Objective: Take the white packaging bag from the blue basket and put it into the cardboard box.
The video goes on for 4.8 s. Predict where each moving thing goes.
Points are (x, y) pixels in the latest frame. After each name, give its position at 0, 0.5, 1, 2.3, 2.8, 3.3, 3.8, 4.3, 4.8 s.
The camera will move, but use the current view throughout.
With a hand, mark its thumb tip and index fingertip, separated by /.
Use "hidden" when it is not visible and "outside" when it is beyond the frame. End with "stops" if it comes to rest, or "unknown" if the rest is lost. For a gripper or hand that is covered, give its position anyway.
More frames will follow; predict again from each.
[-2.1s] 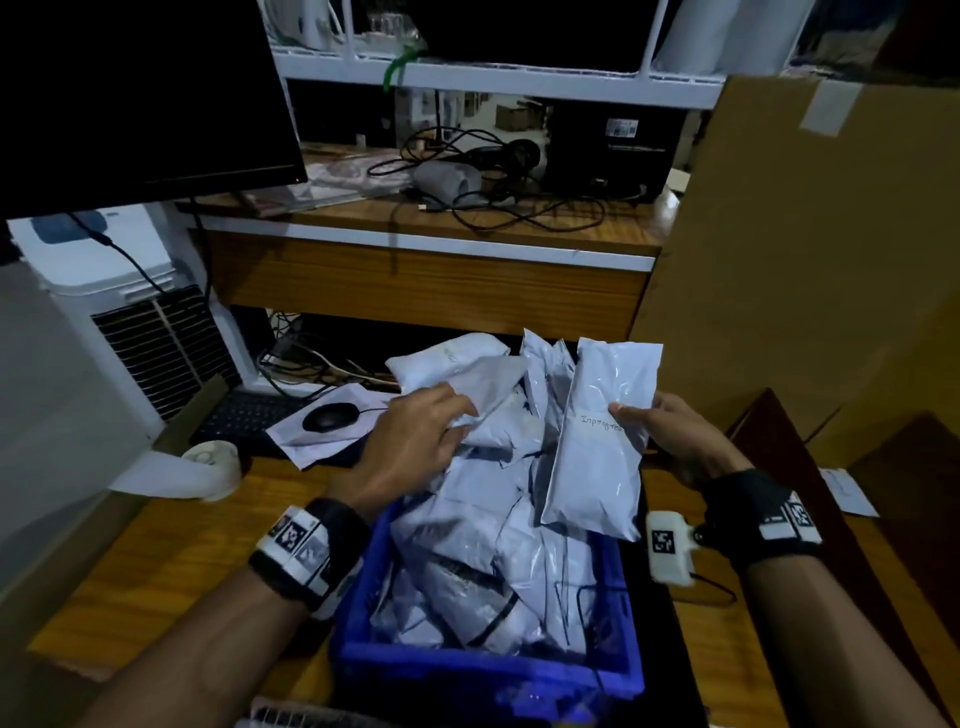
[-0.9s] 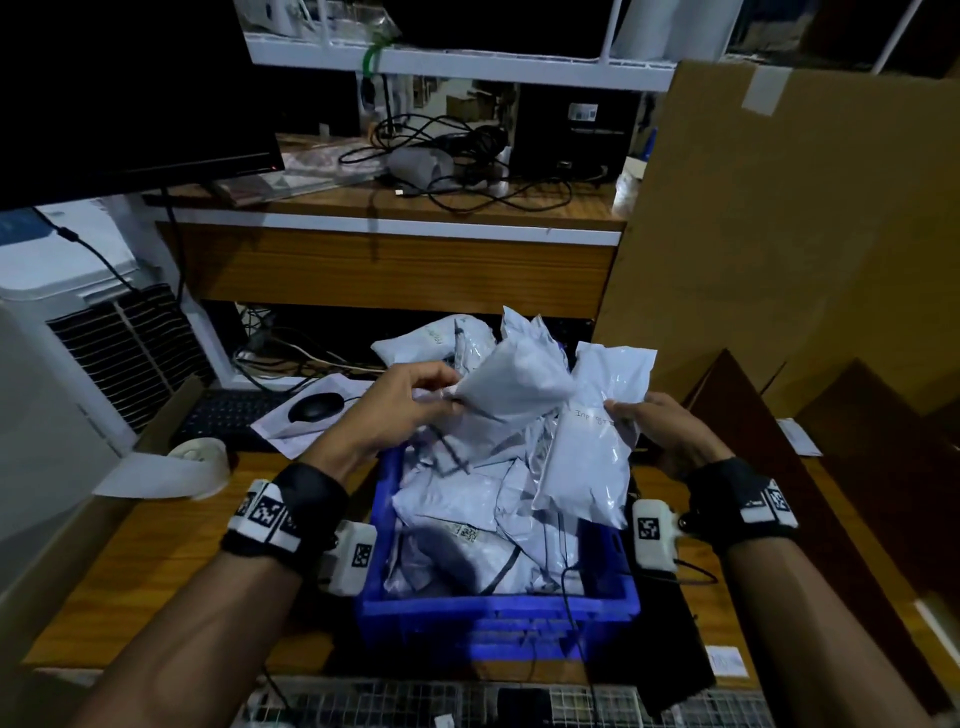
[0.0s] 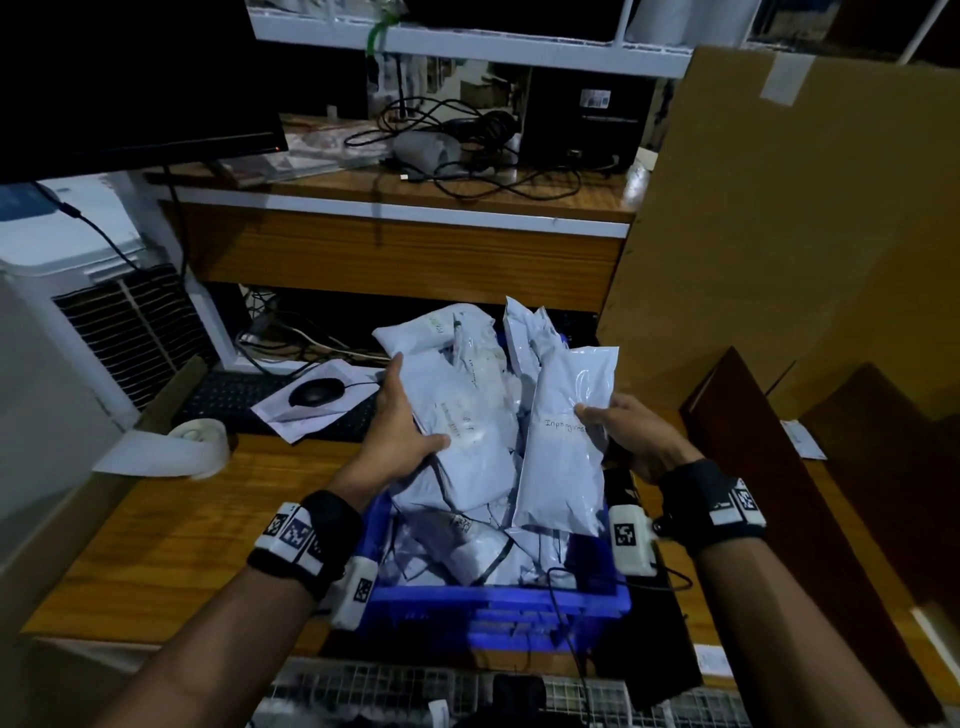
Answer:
white packaging bag: (567, 438) (571, 435) (648, 486) outside (897, 487) (852, 493) (836, 477) (779, 464) (791, 478)
white packaging bag: (456, 428) (464, 411) (512, 427) (767, 473) (643, 414) stops
left hand: (448, 443)/(401, 354) (450, 434)/(425, 379) (494, 452)/(487, 407) (787, 477)/(767, 458) (668, 423)/(646, 415) (660, 425)/(635, 426) (698, 421)/(682, 405) (772, 422)/(757, 382) (768, 429)/(759, 383)
right hand: (575, 407)/(567, 411) (580, 408)/(569, 395) (670, 457)/(656, 442) outside (941, 446)/(913, 452) (880, 452)/(860, 462) (853, 440)/(874, 455) (782, 446)/(770, 436) (777, 497)/(766, 469)

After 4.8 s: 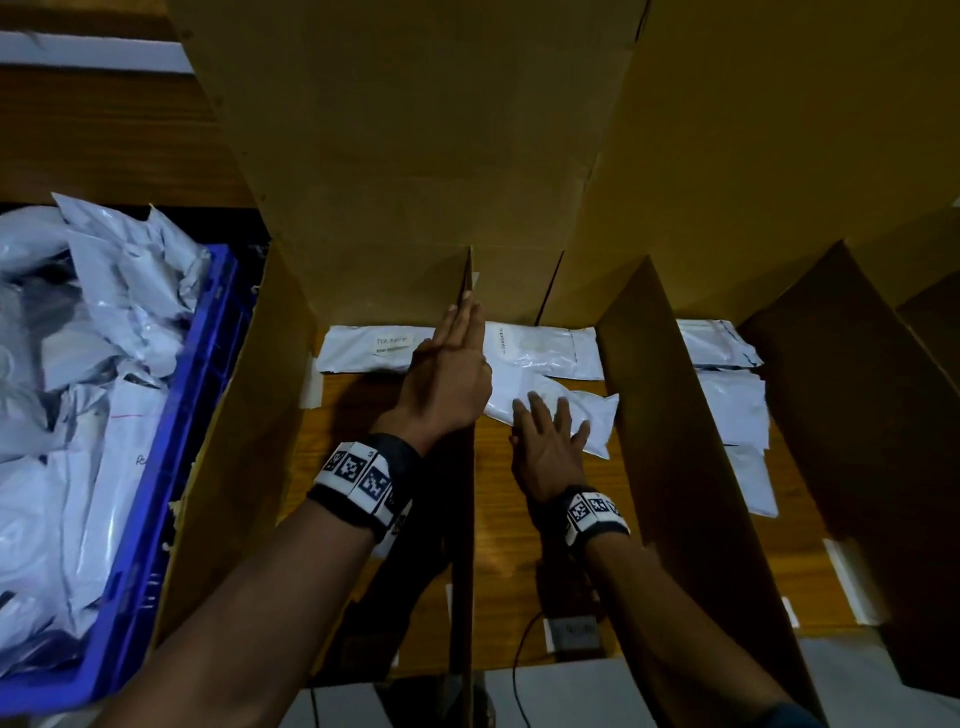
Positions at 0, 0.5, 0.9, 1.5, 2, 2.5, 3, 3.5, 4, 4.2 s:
white packaging bag: (550, 408) (543, 407) (542, 404) (545, 403) (551, 430) stops
left hand: (479, 367)/(473, 303) (473, 366)/(471, 300) (468, 370)/(467, 300) (462, 368)/(464, 301) (452, 395)/(452, 373) outside/(309, 699) outside outside outside outside
right hand: (522, 436)/(520, 401) (551, 461)/(523, 401) (568, 466)/(541, 396) (484, 437)/(498, 392) (517, 447)/(516, 431) (452, 682)/(451, 652) outside outside outside/(27, 413) (7, 424)/(72, 370)

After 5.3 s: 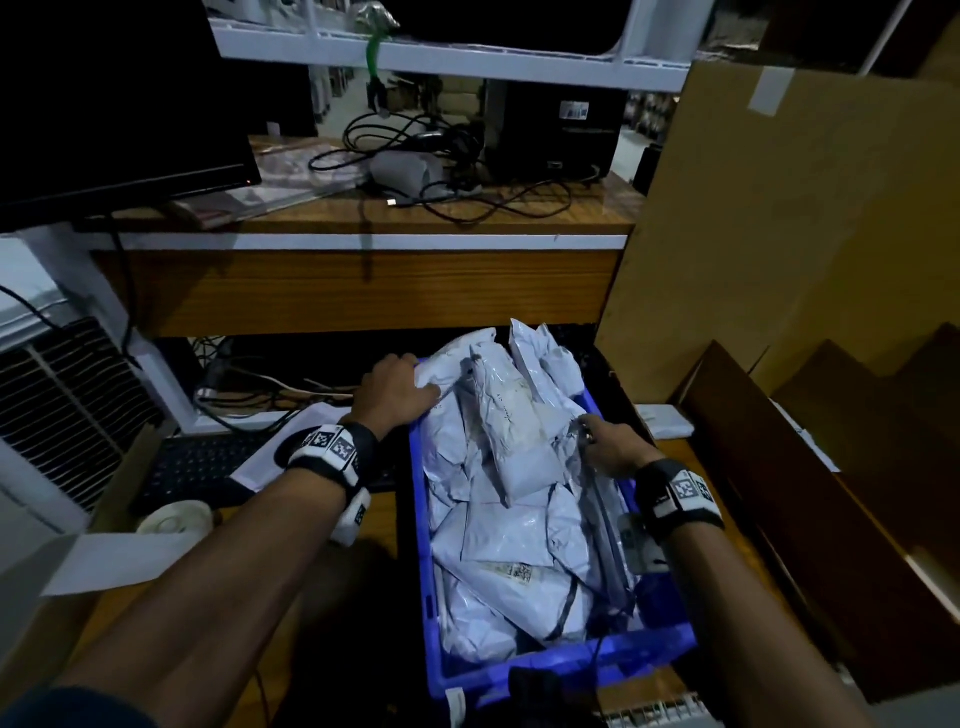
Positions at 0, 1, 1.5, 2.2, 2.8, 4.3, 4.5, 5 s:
white packaging bag with green writing: (451, 360) (502, 330) (520, 403) (538, 403) (610, 411) (587, 395) (587, 406) (580, 424)
white packaging bag: (534, 368) (534, 368) hidden hidden (539, 364) (518, 365) (523, 370) (510, 388)
left hand: (438, 387)/(417, 369) (427, 355)/(459, 305) (470, 374)/(501, 336) (537, 350)/(534, 343) (534, 361)/(522, 366) (506, 340)/(512, 337) (526, 315)/(527, 306) (537, 305)/(520, 307)
right hand: (584, 440)/(582, 427) (531, 424)/(516, 396) (528, 419)/(516, 400) (549, 438)/(541, 388) (609, 429)/(615, 411) (608, 426)/(579, 397) (605, 439)/(579, 409) (602, 461)/(581, 422)

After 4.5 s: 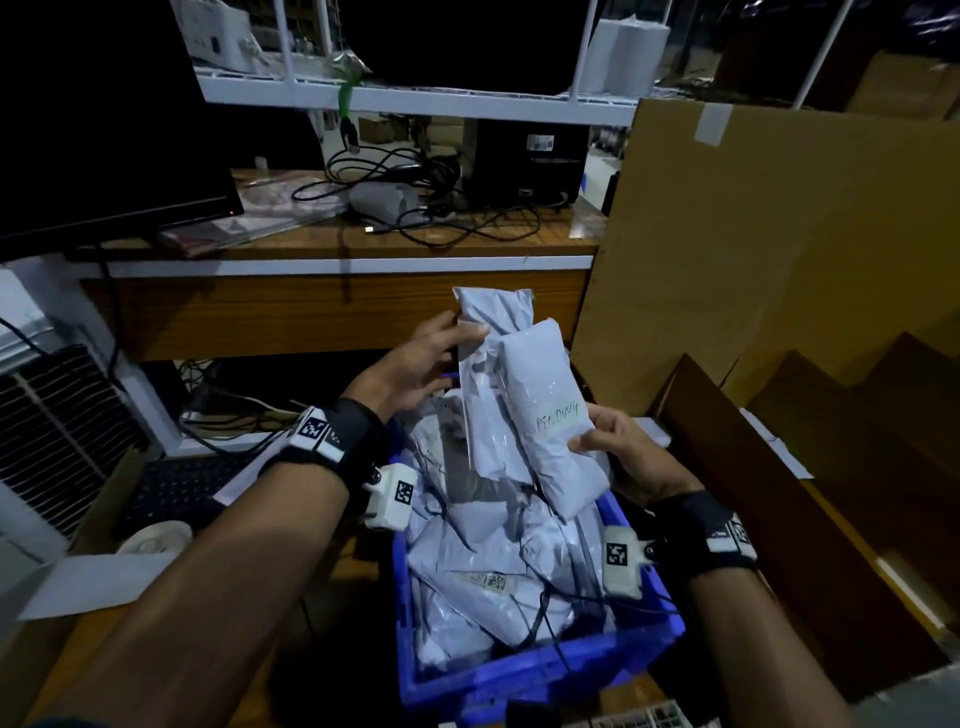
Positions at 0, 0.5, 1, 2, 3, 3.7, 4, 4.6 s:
white packaging bag with green writing: (552, 416) (546, 433) (583, 426) (816, 499) (638, 456) (643, 467) stops
white packaging bag: (492, 383) (482, 401) (514, 390) (620, 499) (591, 442) (596, 443) (643, 443) (877, 520)
left hand: (490, 330)/(492, 322) (500, 321)/(488, 324) (523, 383)/(519, 362) (632, 476)/(623, 466) (603, 410)/(591, 409) (607, 411)/(595, 407) (648, 410)/(642, 409) (930, 531)/(889, 506)
right hand: (567, 445)/(544, 418) (565, 467)/(545, 430) (610, 454)/(587, 420) (860, 518)/(842, 495) (659, 464)/(644, 441) (632, 490)/(620, 454) (691, 425)/(679, 413) (915, 613)/outside

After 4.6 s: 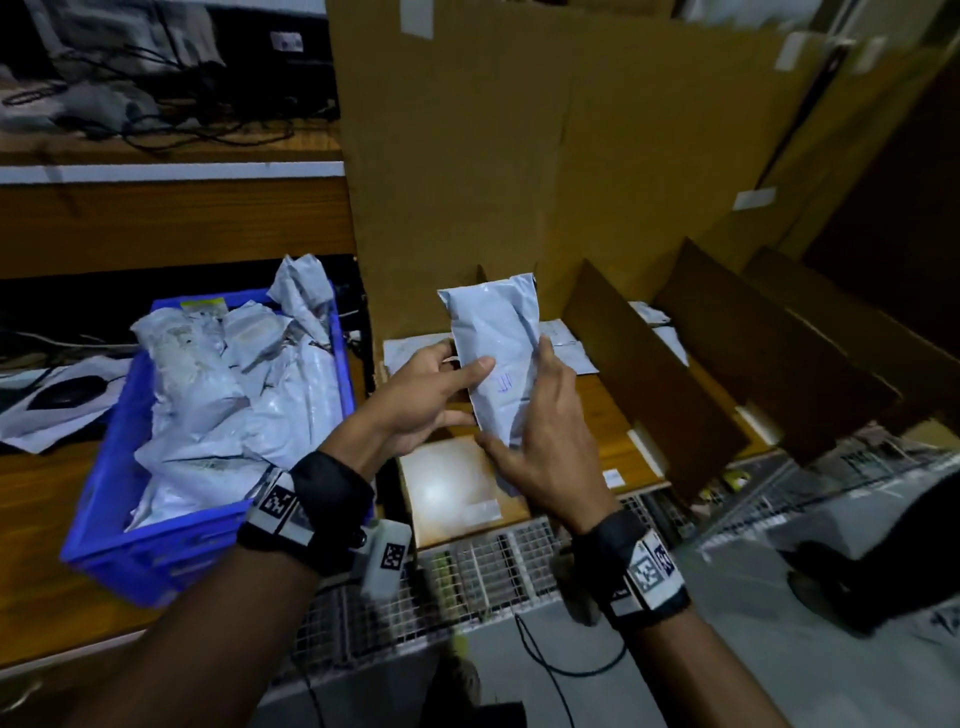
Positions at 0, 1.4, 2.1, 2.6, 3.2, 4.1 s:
white packaging bag: (499, 368) (610, 300) (556, 350) (560, 385) (564, 387) (575, 383)
left hand: (492, 361)/(493, 351) (535, 341)/(513, 304) (503, 334)/(488, 293) (513, 335)/(498, 293) (521, 331)/(502, 294) (523, 371)/(520, 357)
right hand: (479, 428)/(546, 340) (611, 349)/(633, 284) (554, 390)/(559, 336) (571, 418)/(554, 375) (560, 419)/(542, 380) (584, 378)/(569, 368)

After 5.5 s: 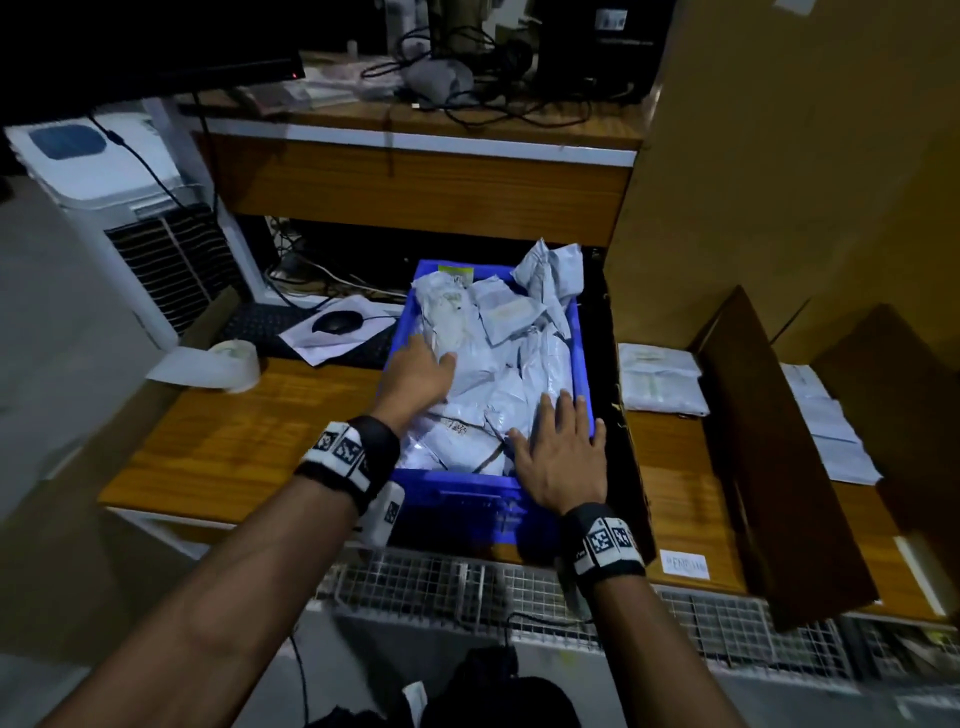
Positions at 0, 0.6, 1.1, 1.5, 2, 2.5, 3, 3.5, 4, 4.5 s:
white packaging bag with red writing: (454, 330) (465, 331) (494, 341) (501, 384) (512, 356) (541, 382) (539, 375) (496, 395) (513, 399) (566, 403)
left hand: (452, 352)/(427, 348) (469, 350)/(458, 348) (468, 380)/(482, 344) (470, 411)/(487, 381) (478, 378)/(473, 340) (494, 371)/(493, 335) (482, 388)/(494, 329) (499, 306)/(500, 289) (517, 312)/(512, 312) (464, 310)/(464, 317)
right hand: (516, 428)/(548, 396) (512, 431)/(550, 395) (520, 388)/(536, 374) (540, 325)/(539, 342) (571, 329)/(562, 355) (577, 369)/(557, 345) (587, 369)/(606, 344) (478, 392)/(487, 367) (507, 389)/(504, 361) (553, 378)/(560, 377)

